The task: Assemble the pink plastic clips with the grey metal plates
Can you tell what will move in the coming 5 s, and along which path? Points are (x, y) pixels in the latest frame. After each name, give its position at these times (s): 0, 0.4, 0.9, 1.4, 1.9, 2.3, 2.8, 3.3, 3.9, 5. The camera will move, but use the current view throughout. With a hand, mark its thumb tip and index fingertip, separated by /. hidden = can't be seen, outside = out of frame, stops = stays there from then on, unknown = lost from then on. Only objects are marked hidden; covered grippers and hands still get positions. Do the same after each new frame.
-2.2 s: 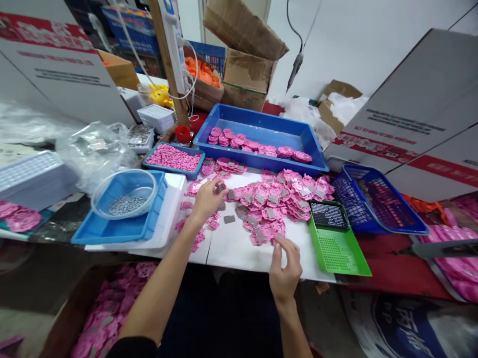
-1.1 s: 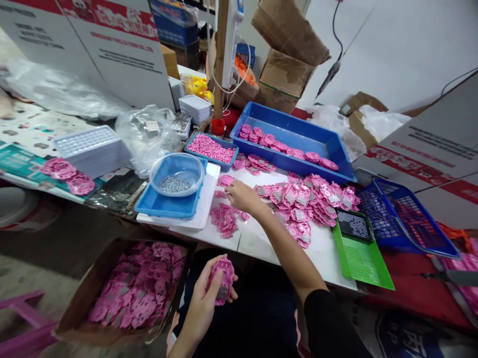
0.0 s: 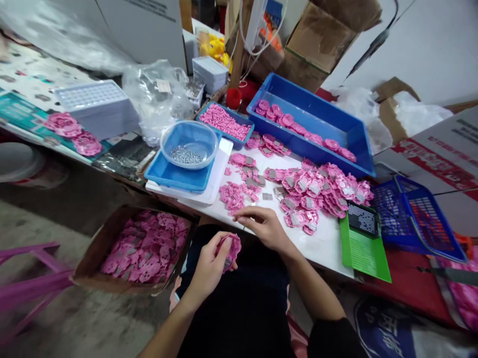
pink plastic shell with grey plate: (230, 251) (240, 249) (232, 247) (238, 250) (237, 248) (243, 243) (240, 243) (242, 244) (247, 250) (250, 257)
left hand: (232, 237)/(236, 238) (245, 243)/(247, 246) (237, 243)/(239, 241) (243, 242)/(245, 237) (243, 238)/(244, 235) (250, 233)/(248, 229) (247, 233)/(244, 229) (245, 231)/(244, 231) (249, 236)/(248, 241) (248, 241)/(251, 240)
right hand: (238, 216)/(232, 211) (246, 234)/(246, 238) (239, 235)/(236, 236) (254, 200)/(254, 199) (254, 210)/(253, 210) (257, 220)/(255, 216) (263, 222)/(265, 214) (264, 218)/(259, 213) (254, 242)/(250, 230) (254, 248)/(260, 238)

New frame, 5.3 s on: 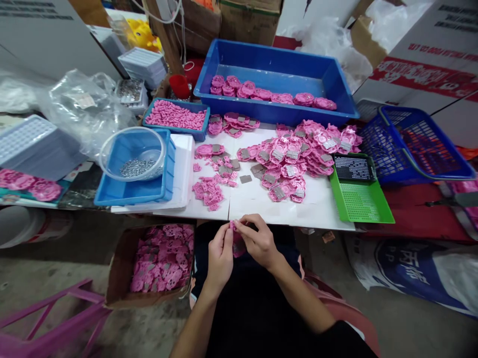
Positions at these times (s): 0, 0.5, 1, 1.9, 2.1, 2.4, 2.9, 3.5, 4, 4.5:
pink plastic shell with grey plate: (237, 239) (233, 237) (230, 238) (232, 247) (234, 253) (227, 255) (236, 236) (269, 194) hidden hidden
pink plastic shell with grey plate: (208, 150) (208, 150) (208, 150) (208, 150) (208, 150) (208, 150) (208, 150) (208, 150) (220, 150) hidden
left hand: (232, 228)/(238, 222) (229, 241)/(232, 230) (222, 241)/(227, 236) (223, 248)/(228, 244) (225, 254)/(230, 251) (219, 256)/(222, 251) (228, 236)/(231, 234) (269, 184)/(271, 180) (217, 152)/(224, 140) (228, 166)/(240, 159)
right hand: (242, 229)/(232, 221) (237, 239)/(233, 232) (232, 242)/(227, 227) (236, 251)/(227, 242) (239, 257)/(228, 250) (231, 257)/(224, 252) (242, 236)/(233, 231) (273, 208)/(270, 199) (277, 206)/(271, 196) (272, 203)/(267, 195)

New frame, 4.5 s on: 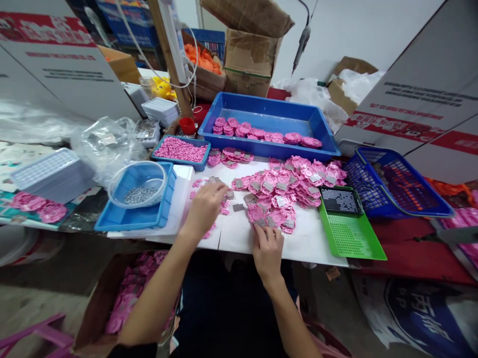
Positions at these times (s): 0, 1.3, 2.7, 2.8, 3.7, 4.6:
pink plastic shell with grey plate: hidden (177, 284) (205, 275) (201, 278) (201, 262) (215, 253)
left hand: (218, 196)/(229, 189) (182, 268)/(188, 255) (211, 269)/(218, 271) (210, 271)/(216, 270) (202, 247)/(208, 242) (211, 243)/(216, 236)
right hand: (258, 233)/(254, 224) (205, 185)/(198, 185) (212, 264)/(213, 269) (211, 265)/(211, 271) (214, 216)/(210, 206) (224, 241)/(220, 235)

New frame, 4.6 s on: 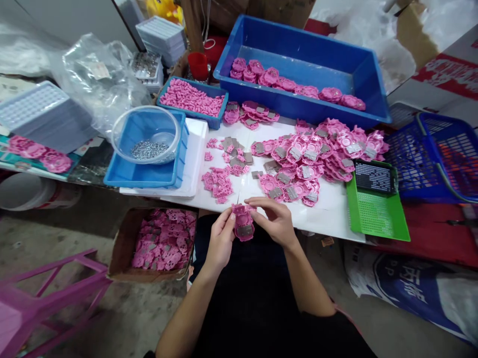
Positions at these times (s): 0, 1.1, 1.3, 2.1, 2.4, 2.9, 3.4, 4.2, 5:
pink plastic shell with grey plate: (243, 223) (256, 232) (258, 235) (258, 243) (256, 242) (247, 242) (242, 242) (256, 248) (252, 249)
left hand: (235, 211)/(238, 204) (256, 237)/(259, 226) (255, 239)/(261, 227) (250, 244)/(258, 238) (249, 243)/(256, 237) (238, 243)/(245, 236) (235, 242)/(245, 238) (247, 248)/(250, 245) (246, 249)/(248, 244)
right hand: (250, 211)/(247, 205) (262, 239)/(256, 240) (262, 242)/(259, 243) (259, 244)/(256, 238) (258, 243)/(254, 238) (255, 246)/(245, 235) (255, 243)/(243, 242) (260, 252)/(253, 241) (261, 253)/(256, 243)

